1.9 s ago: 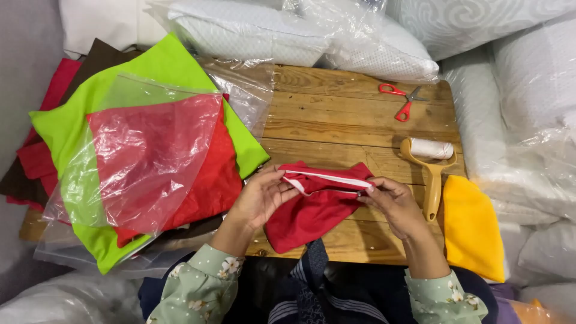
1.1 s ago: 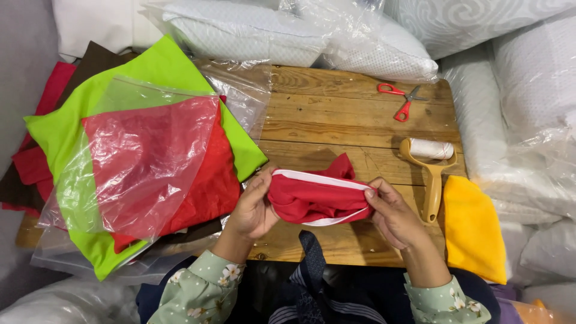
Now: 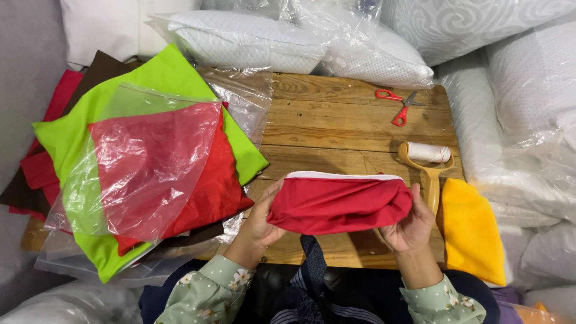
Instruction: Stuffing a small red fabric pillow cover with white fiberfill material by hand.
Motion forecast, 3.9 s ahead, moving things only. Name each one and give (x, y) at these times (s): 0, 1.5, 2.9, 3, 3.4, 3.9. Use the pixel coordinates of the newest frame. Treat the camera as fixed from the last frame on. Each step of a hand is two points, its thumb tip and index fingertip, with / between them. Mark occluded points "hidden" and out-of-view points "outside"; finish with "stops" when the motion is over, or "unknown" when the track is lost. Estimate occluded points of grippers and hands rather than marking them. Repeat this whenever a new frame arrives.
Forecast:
small red zippered pillow cover: (340, 202) (329, 194) (330, 195) (336, 193) (336, 195) (325, 204)
left hand: (284, 187)/(298, 175) (302, 194)/(303, 190) (285, 187)/(269, 160) (292, 190)/(284, 174) (304, 212)/(315, 219) (295, 204)/(305, 198)
right hand: (419, 186)/(392, 184) (382, 185)/(376, 178) (377, 193)/(386, 168) (388, 185)/(398, 163) (340, 230)/(330, 227) (336, 217)/(350, 195)

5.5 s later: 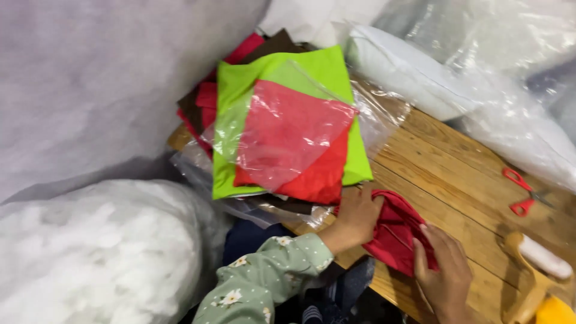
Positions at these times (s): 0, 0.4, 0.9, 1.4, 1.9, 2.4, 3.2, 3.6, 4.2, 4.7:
small red zippered pillow cover: (396, 230) (376, 206) (376, 206) (376, 206) (376, 206) (376, 206) (376, 206) (376, 206) (394, 231) (394, 231)
handful of white fiberfill: hidden hidden hidden hidden hidden (63, 292) (226, 202) (451, 238) (387, 230) (383, 235)
left hand: (374, 229)/(379, 200) (350, 222)/(347, 203) unknown
right hand: (418, 238)/(421, 227) (199, 246)/(183, 229) (110, 288)/(44, 272) (162, 292)/(107, 238) (115, 269)/(80, 280) (97, 323)/(35, 286) (242, 216)/(238, 190) (458, 245)/(476, 232) (396, 243)/(394, 219) (396, 244)/(386, 228)

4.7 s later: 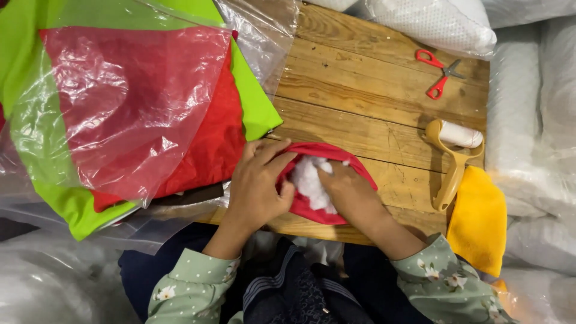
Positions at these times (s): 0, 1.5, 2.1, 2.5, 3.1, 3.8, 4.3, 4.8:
handful of white fiberfill: (315, 182) (325, 181) (326, 176) (335, 171) (341, 171) (335, 179) (327, 184) (318, 186)
left hand: (290, 186)/(299, 156) (300, 208)/(311, 181) (287, 192)/(298, 157) (315, 221)/(315, 161) (343, 221)/(351, 175) (325, 195)/(334, 174) (311, 195)/(316, 184) (296, 186)/(294, 187)
right hand: (331, 186)/(316, 173) (340, 195)/(344, 182) (349, 179)/(344, 166) (310, 206)/(304, 191) (330, 210)/(316, 199) (367, 165)/(368, 162) (335, 203)/(332, 204) (333, 196)/(341, 197)

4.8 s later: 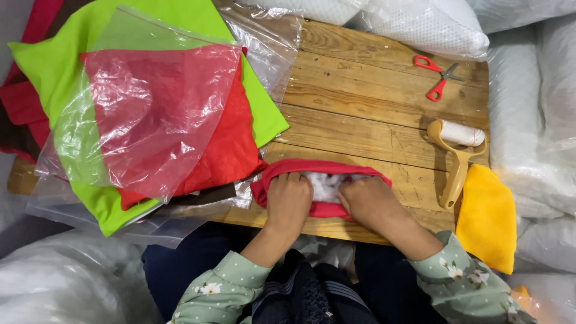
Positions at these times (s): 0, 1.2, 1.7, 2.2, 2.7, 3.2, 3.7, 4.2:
small red zippered pillow cover: (321, 186) (331, 196) (321, 193) (317, 191) (324, 195) (329, 203) (333, 201) (336, 185)
handful of white fiberfill: (325, 186) (326, 201) (313, 191) (316, 180) (326, 189) (322, 199) (332, 200) (333, 180)
left hand: (304, 186)/(302, 187) (318, 194)/(320, 188) (291, 184)/(292, 189) (340, 216)/(343, 183) (320, 197)/(318, 183) (305, 199)/(301, 195) (318, 194)/(313, 188) (290, 174)/(282, 153)
right hand: (340, 195)/(347, 197) (327, 207)/(325, 205) (334, 207)/(332, 204) (345, 210)/(347, 213) (340, 199)/(339, 194) (340, 218)/(337, 218) (342, 190)/(346, 192) (389, 190)/(410, 204)

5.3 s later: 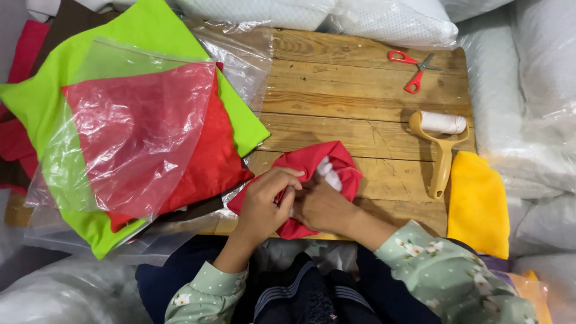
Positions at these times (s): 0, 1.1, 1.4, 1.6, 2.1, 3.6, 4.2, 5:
handful of white fiberfill: (328, 175) (299, 184) (297, 191) (297, 191) (297, 191) hidden hidden hidden
handful of white fiberfill: hidden hidden hidden hidden hidden (238, 262) (308, 198) (309, 196)
left hand: (294, 184)/(301, 188) (286, 190)/(286, 182) (258, 173)/(256, 167) (251, 181)/(247, 174) outside outside (310, 191)/(311, 171) (297, 191)/(300, 172)
right hand: (293, 213)/(301, 211) (304, 196)/(300, 191) (344, 164)/(344, 158) (326, 175)/(326, 172) outside (256, 249)/(245, 206) (323, 188)/(317, 161) (346, 192)/(334, 173)

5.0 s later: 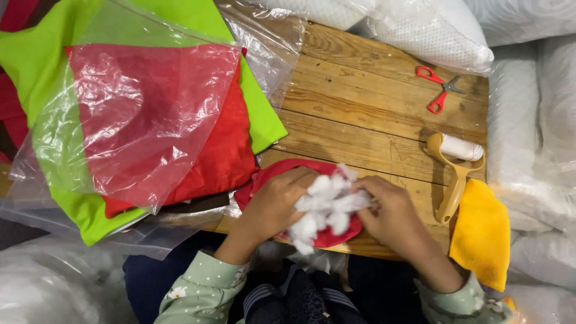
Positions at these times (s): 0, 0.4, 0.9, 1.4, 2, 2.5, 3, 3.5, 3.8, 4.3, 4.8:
small red zippered pillow cover: (306, 200) (306, 200) (306, 200) (307, 198) (312, 200) (306, 202) (301, 195) (310, 198) (307, 194) (312, 188) (305, 189)
handful of white fiberfill: (324, 207) (317, 213) (322, 199) (325, 205) (315, 202) (309, 216) (309, 198) (306, 200) (304, 194) (313, 192) (298, 187)
left hand: (312, 200)/(320, 181) (317, 206)/(328, 181) (298, 186)/(301, 172) (304, 221)/(314, 194) (279, 209)/(292, 198) (285, 213)/(306, 191) (285, 216)/(299, 172) (278, 209)/(291, 191) (260, 204)/(273, 193) (300, 208)/(298, 185) (268, 195)/(267, 175)
right hand: (362, 208)/(353, 187) (338, 210)/(334, 206) (369, 203)/(378, 198) (349, 224)/(332, 183) (348, 194)/(343, 185) (315, 210)/(312, 202) (310, 209)/(323, 199) (295, 237)/(298, 204) (332, 194)/(323, 190) (319, 209)/(316, 194) (324, 196)/(320, 187)

